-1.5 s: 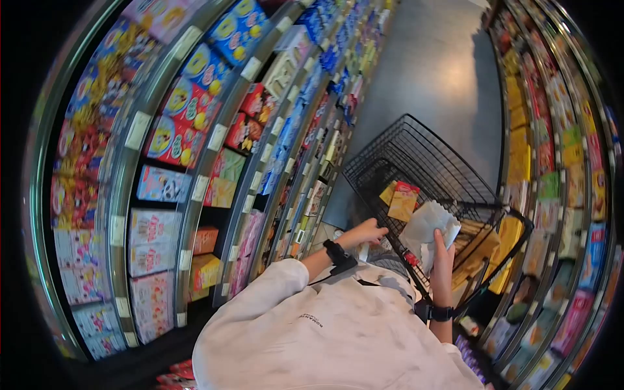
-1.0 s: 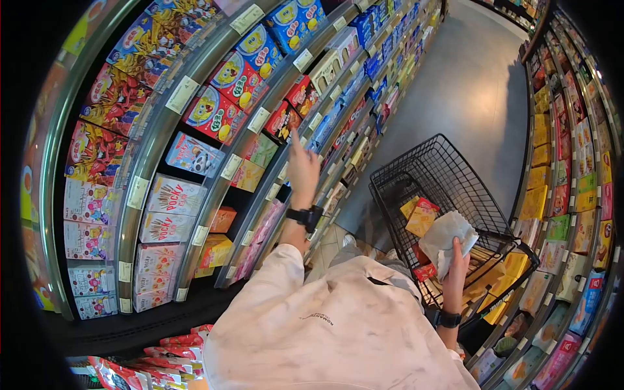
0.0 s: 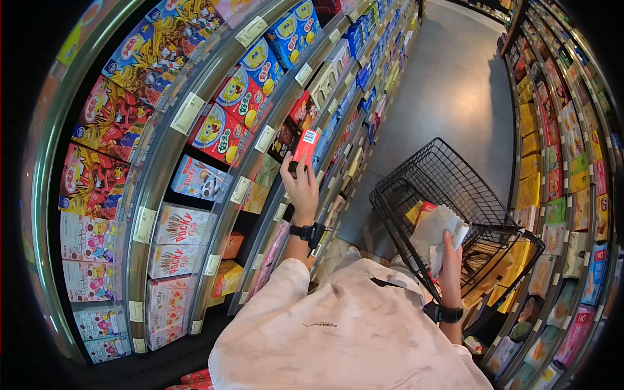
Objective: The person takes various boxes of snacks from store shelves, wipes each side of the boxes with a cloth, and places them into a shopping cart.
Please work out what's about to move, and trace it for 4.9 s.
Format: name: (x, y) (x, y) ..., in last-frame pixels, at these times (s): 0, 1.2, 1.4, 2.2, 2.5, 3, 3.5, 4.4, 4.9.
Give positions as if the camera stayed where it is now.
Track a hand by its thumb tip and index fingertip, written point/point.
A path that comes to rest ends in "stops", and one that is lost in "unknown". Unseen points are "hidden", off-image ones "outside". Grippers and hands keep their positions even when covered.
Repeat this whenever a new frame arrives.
white cloth: (438, 234) (425, 237) (421, 245) (481, 219) (465, 233) (463, 230) (473, 219) (464, 227) (473, 218)
black and red cracker box: (305, 149) (407, 229) (408, 230) (431, 210) (428, 218) (423, 223) (424, 208) (434, 220) (427, 206)
left hand: (311, 164)/(304, 155) (392, 195)/(401, 192) (398, 196)/(405, 192) (409, 226)/(404, 192) (409, 214)/(401, 182) (419, 232)/(409, 182) (407, 212)/(394, 180) (424, 240)/(419, 181) (408, 230)/(401, 184)
right hand: (449, 233)/(445, 227) (414, 236)/(422, 218) (414, 237)/(419, 224) (493, 223)/(477, 212) (455, 225)/(464, 204) (459, 222)/(459, 206) (475, 222)/(462, 215) (440, 226)/(459, 203) (460, 216)/(475, 196)

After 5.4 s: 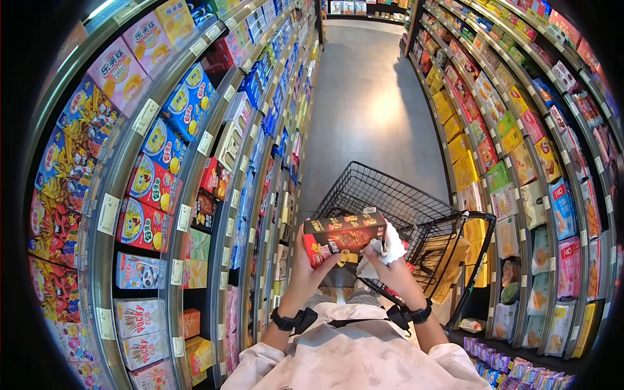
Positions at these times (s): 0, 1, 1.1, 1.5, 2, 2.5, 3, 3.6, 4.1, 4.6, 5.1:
white cloth: (389, 244) (395, 237) (394, 242) (378, 256) (394, 244) (395, 250) (381, 250) (408, 254) (452, 277) (452, 282) (395, 243)
black and red cracker box: (344, 238) (347, 247) (345, 248) (338, 239) (360, 232) (345, 241) (339, 249) (337, 246) (372, 237) (379, 244) (389, 244)
left hand: (337, 257)/(309, 224) (338, 270)/(311, 221) (334, 264)/(304, 216) (328, 249)/(290, 209) (352, 269)/(324, 221) (333, 261)/(308, 228) (337, 268)/(323, 232) (340, 244)/(326, 218) (384, 234)/(375, 231) (392, 243)/(385, 232) (387, 245)/(397, 228)
right hand: (366, 249)/(376, 219) (376, 249)/(388, 217) (374, 251)/(386, 219) (358, 261)/(363, 234) (378, 237)/(384, 219) (374, 256)/(379, 230) (359, 266)/(362, 234) (404, 251)/(401, 242) (454, 274)/(454, 268) (454, 280)/(456, 274) (431, 263)/(424, 260)

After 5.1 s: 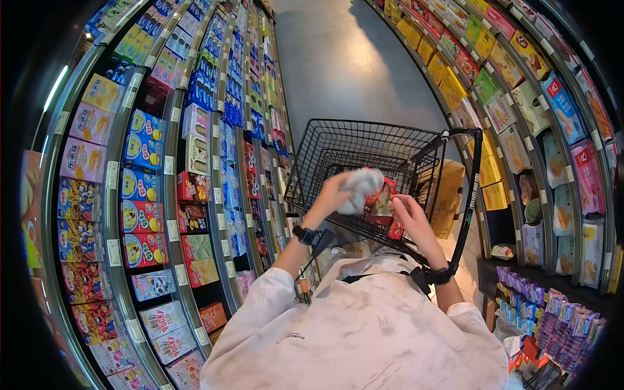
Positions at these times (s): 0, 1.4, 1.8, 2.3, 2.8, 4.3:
white cloth: (360, 189) (284, 239) (253, 251) (255, 236) (272, 214) (270, 227)
left hand: (351, 194)/(356, 173) (278, 243)/(271, 230) (252, 252)/(249, 250) (252, 240)/(251, 234) (267, 217)/(261, 205) (269, 228)/(269, 214)
right hand: (395, 202)/(392, 200) (291, 239)/(295, 218) (325, 240)/(318, 211) (316, 232)/(313, 209) (277, 214)/(277, 208) (270, 223)/(274, 215)

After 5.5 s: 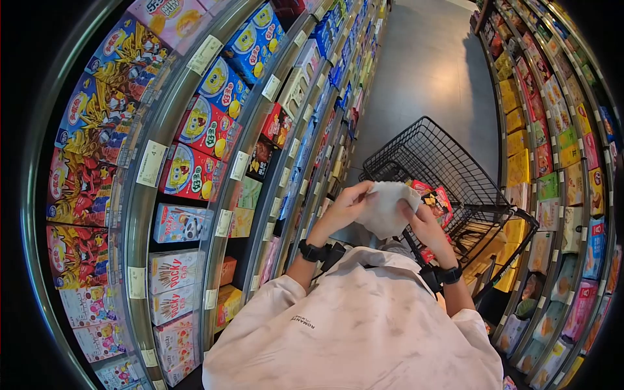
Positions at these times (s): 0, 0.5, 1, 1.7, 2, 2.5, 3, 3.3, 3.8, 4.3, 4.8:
white cloth: (386, 207) (383, 190) (386, 190) (388, 196) (391, 198) (402, 201) (402, 209) (403, 209) (413, 179) (397, 202) (411, 205)
red cracker box: (277, 125) (277, 125) (277, 125) (277, 125) (277, 125) (277, 125) (277, 124) (283, 130) (359, 186) (375, 209) (384, 215)
left hand: (377, 197)/(384, 193) (348, 158)/(383, 164) (358, 180)/(375, 176) (365, 185)/(379, 174) (386, 197)/(389, 184) (327, 163)/(318, 150) (281, 137)/(268, 123) (285, 141)/(280, 128) (348, 178)/(347, 163) (366, 186)/(372, 179) (391, 202)/(385, 181)
right hand: (401, 208)/(395, 202) (386, 208)/(378, 195) (393, 209)/(387, 197) (402, 204)/(403, 190) (413, 195)/(420, 176) (415, 208)/(412, 197) (414, 218)/(410, 208) (414, 217)/(412, 207) (423, 198)/(424, 182) (391, 223)/(396, 192) (399, 222)/(401, 199)

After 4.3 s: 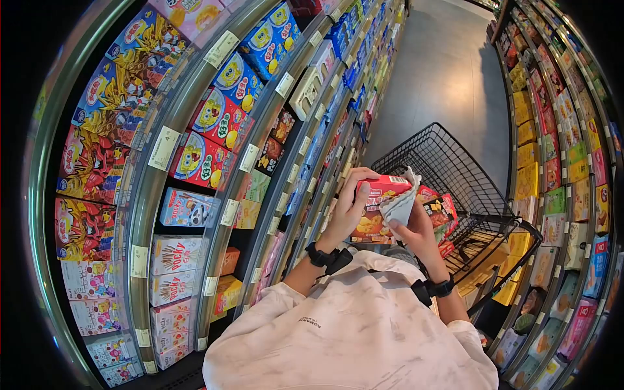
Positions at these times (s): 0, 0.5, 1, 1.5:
white cloth: (401, 203) (414, 207) (441, 196) (419, 198)
red cracker box: (378, 209) (388, 217) (402, 202) (396, 214)
left hand: (370, 184)/(377, 178) (394, 202)/(389, 181) (402, 212)/(390, 169) (403, 225)/(399, 181)
right hand: (393, 223)/(401, 193) (401, 222)/(405, 200) (433, 202)/(433, 190) (413, 219)/(421, 188)

